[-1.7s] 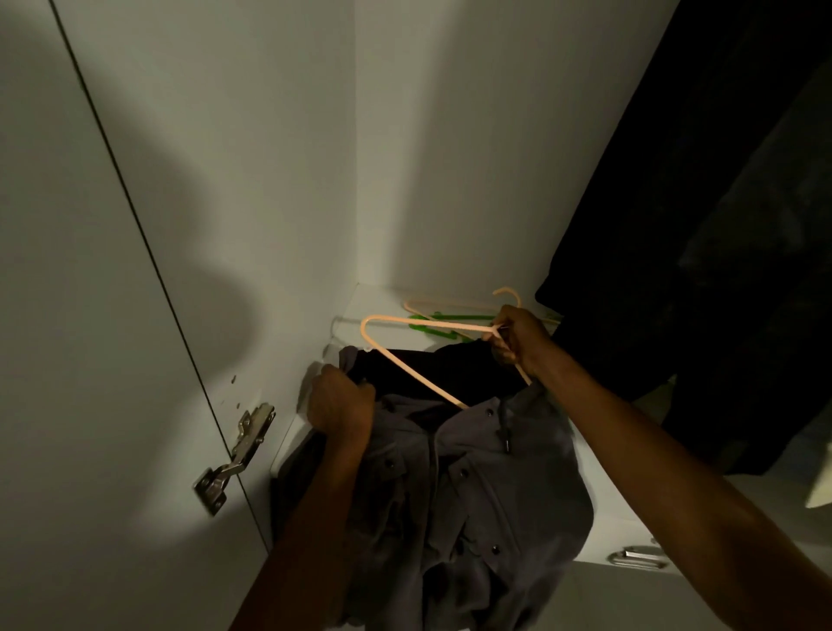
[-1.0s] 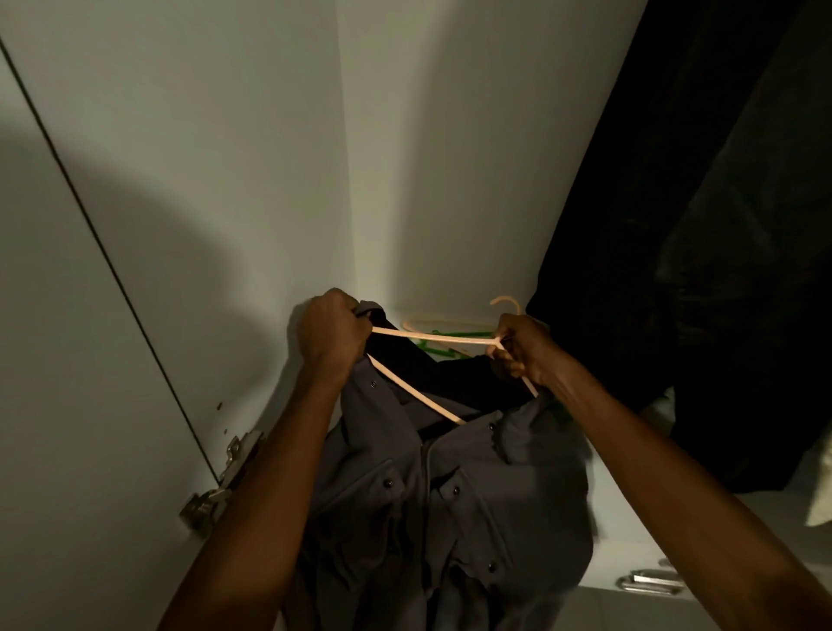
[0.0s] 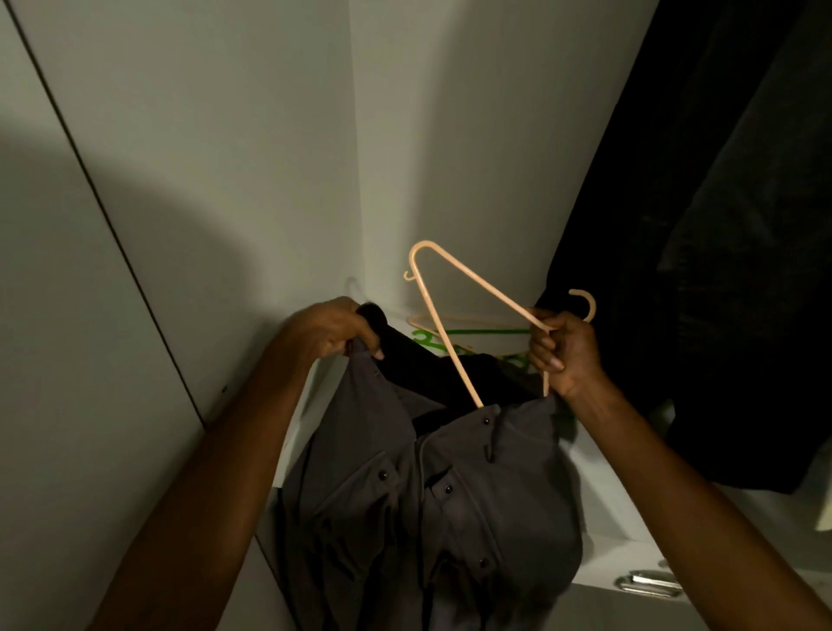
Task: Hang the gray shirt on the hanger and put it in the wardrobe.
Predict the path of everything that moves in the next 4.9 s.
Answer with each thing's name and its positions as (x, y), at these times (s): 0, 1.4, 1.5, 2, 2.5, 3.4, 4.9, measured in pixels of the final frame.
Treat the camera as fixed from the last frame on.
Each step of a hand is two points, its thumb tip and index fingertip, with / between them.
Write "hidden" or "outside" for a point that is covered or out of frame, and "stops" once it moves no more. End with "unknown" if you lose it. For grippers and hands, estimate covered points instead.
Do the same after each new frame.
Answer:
gray hooded shirt: (432, 507) (435, 495) (438, 493) (427, 492) (426, 513) (422, 526) (415, 527)
peach plastic hanger: (510, 345) (513, 366) (511, 374) (433, 360) (432, 385) (427, 399) (425, 395)
left hand: (379, 364)/(378, 345) (368, 304)/(370, 288) (372, 300)/(377, 284) (398, 279)/(395, 281) (409, 346)/(395, 350) (406, 409)/(402, 406) (391, 403)/(386, 405)
right hand: (543, 323)/(525, 319) (538, 347)/(521, 351) (520, 359)/(502, 366) (424, 350)/(425, 360) (507, 392)/(524, 425) (469, 427)/(476, 436) (458, 423)/(459, 433)

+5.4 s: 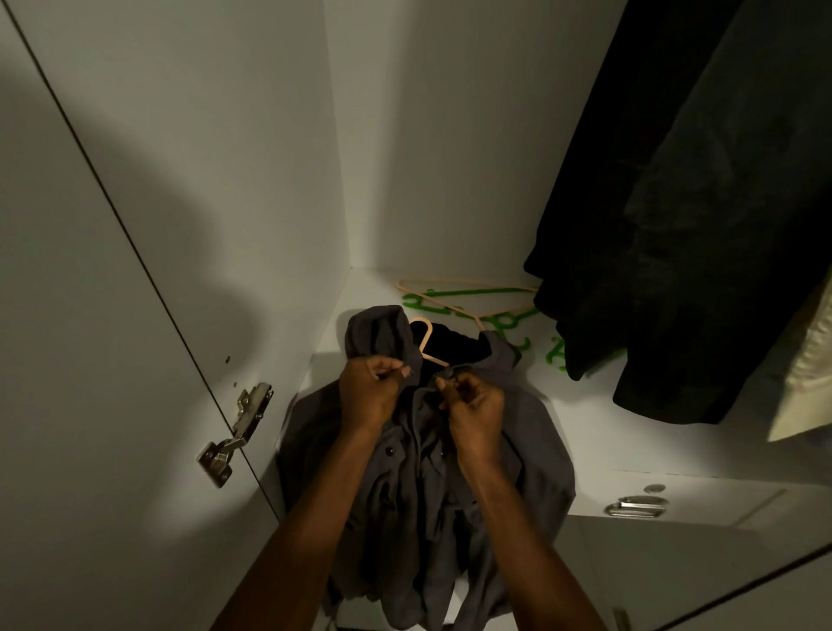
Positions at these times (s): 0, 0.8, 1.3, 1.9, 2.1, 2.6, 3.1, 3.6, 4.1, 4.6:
peach plastic hanger: (426, 356) (426, 356) (426, 356) (426, 356) (426, 356) (426, 356) (426, 356) (430, 364) (434, 351) (437, 313)
left hand: (409, 371)/(405, 369) (416, 381)/(412, 374) (419, 382)/(407, 370) (419, 386)/(407, 371) (418, 388)/(406, 370) (414, 389)/(411, 371) (421, 390)/(431, 349) (389, 359)/(389, 359) (416, 352)/(407, 346) (427, 316)/(408, 310)
right hand: (441, 381)/(443, 399) (433, 387)/(431, 400) (429, 390)/(427, 400) (429, 391)/(426, 397) (430, 393)/(426, 396) (428, 400)/(421, 391) (461, 361)/(458, 355) (459, 393)/(469, 386) (474, 371)/(491, 348) (499, 364)/(493, 361)

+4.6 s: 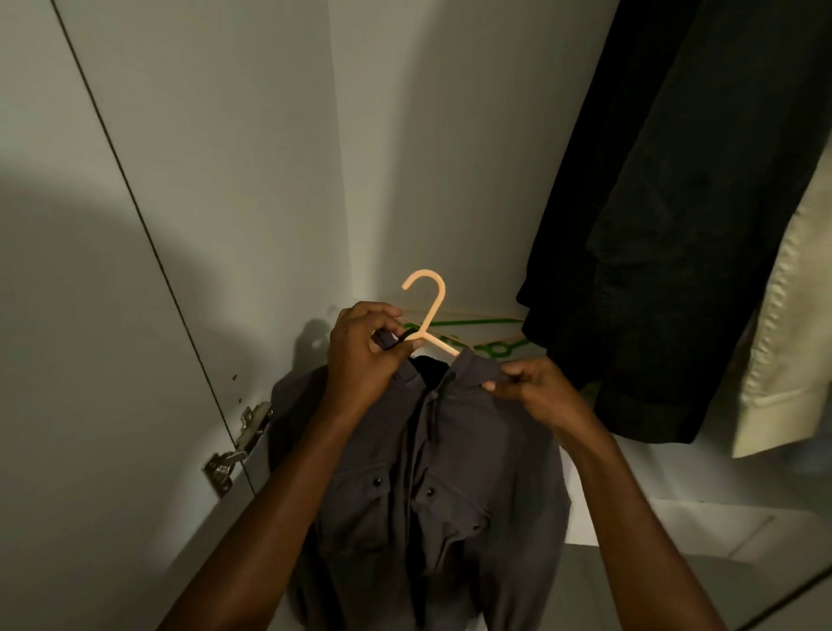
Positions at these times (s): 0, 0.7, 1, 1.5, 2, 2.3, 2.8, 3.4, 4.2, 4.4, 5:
gray hooded shirt: (419, 507) (467, 518) (504, 534) (549, 542) (575, 582) (536, 559) (514, 546) (535, 503) (556, 516) (543, 505) (569, 459)
peach plastic hanger: (422, 334) (487, 263) (569, 209) (615, 196) (550, 225) (617, 186) (655, 92) (666, 22) (602, 76) (617, 77) (561, 101)
left hand: (418, 341)/(401, 335) (388, 336)/(333, 358) (404, 245)/(327, 273) (416, 183)/(379, 265) (355, 309)/(354, 377) (365, 221)/(332, 303) (322, 108)/(294, 226) (381, 104)/(316, 199) (343, 152)/(322, 259) (338, 117)/(311, 222) (427, 192)/(429, 205)
right hand: (485, 387)/(479, 383) (603, 329)/(608, 298) (710, 305)/(718, 264) (756, 293)/(759, 265) (710, 289)/(728, 270) outside/(760, 342) (830, 301)/(796, 271) outside outside outside outside

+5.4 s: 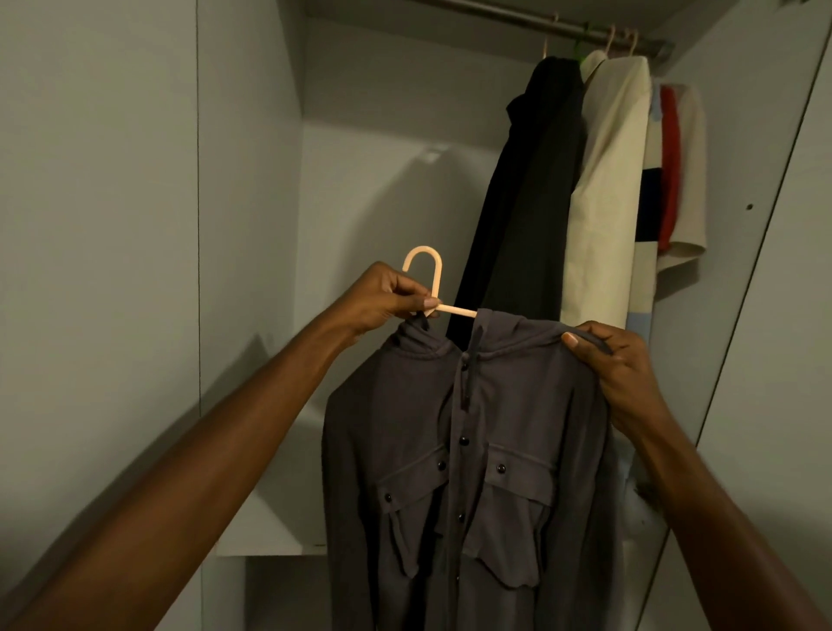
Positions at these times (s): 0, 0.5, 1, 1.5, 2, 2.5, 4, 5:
gray hooded shirt: (468, 481) (444, 484) (421, 486) (440, 481) (445, 419) (474, 332) (546, 256) (524, 274)
peach plastic hanger: (437, 306) (441, 305) (437, 310) (444, 300) (468, 223) (499, 125) (497, 64) (482, 88)
left hand: (433, 304)/(434, 308) (435, 298)/(438, 302) (431, 314)/(436, 309) (353, 357)/(351, 358) (365, 282)/(364, 293) (408, 203)/(409, 210) (462, 139)/(460, 144) (435, 260)/(437, 250)
right hand: (568, 333)/(559, 343) (549, 351)/(539, 369) (525, 357)/(514, 374) (529, 343)/(520, 356) (557, 285)/(541, 294) (581, 149)/(572, 165) (557, 54)/(578, 59) (536, 304)/(553, 296)

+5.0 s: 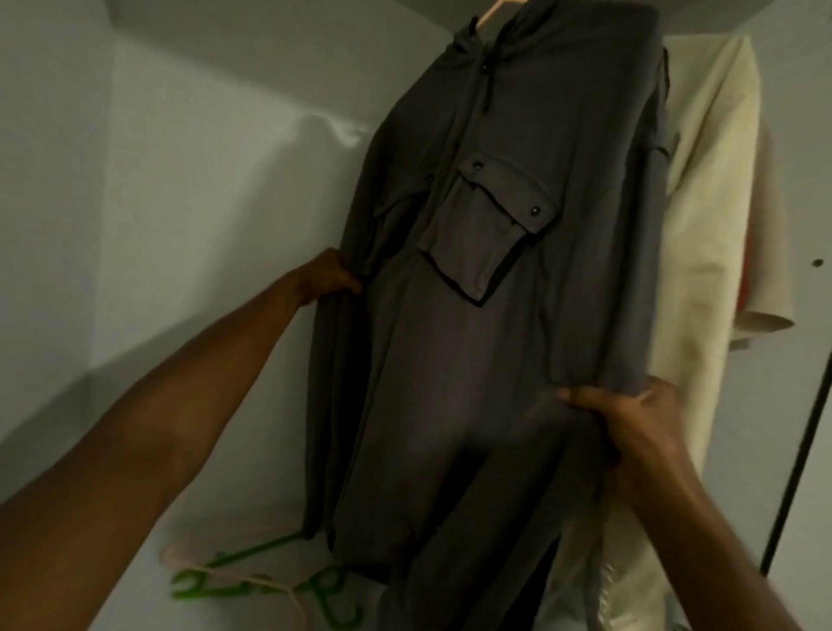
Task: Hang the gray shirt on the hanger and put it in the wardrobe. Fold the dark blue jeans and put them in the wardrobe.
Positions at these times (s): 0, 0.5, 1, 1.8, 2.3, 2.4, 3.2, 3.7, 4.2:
gray hooded shirt: (481, 319) (493, 339) (489, 338) (502, 343) (561, 394) (561, 394) hidden hidden hidden
left hand: (361, 296)/(362, 280) (359, 299)/(324, 287) (362, 363)/(347, 357) outside outside outside unknown
right hand: (560, 393)/(582, 378) (610, 435)/(624, 409) (615, 478)/(614, 425) outside outside outside unknown

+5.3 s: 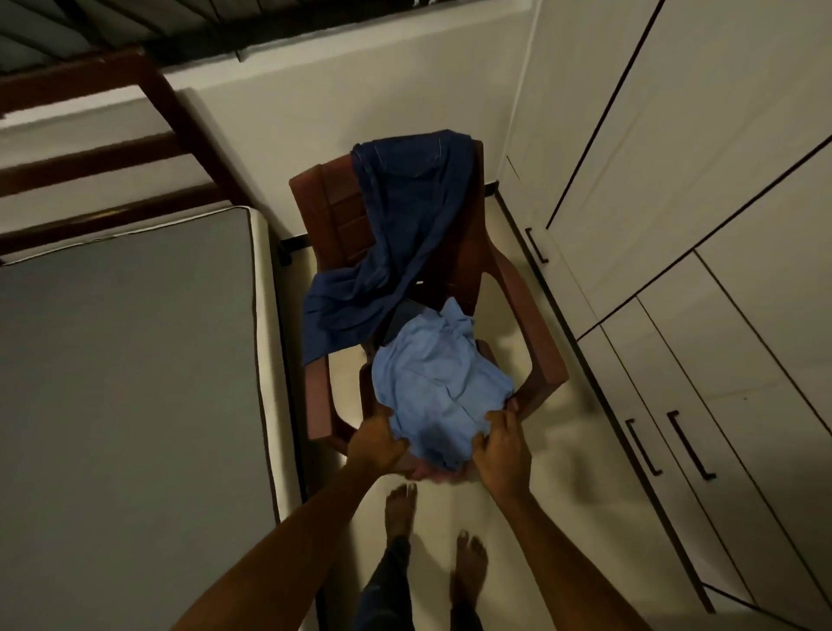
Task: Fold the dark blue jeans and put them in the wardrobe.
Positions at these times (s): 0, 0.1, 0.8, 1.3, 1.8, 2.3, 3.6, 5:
dark blue jeans: (397, 241) (397, 241) (406, 247) (412, 261) (424, 261) (403, 263) (511, 367) (584, 543)
left hand: (408, 435)/(398, 420) (402, 415)/(391, 392) (368, 365)/(368, 358) (407, 363)/(412, 375) (413, 217)/(417, 209) (405, 314)/(417, 298) (576, 358)/(568, 303) unknown
right hand: (479, 437)/(486, 422) (470, 426)/(477, 411) (401, 350)/(405, 357) (435, 359)/(432, 357) (437, 362)/(444, 360) (434, 205)/(411, 218) (649, 446)/(638, 364) outside

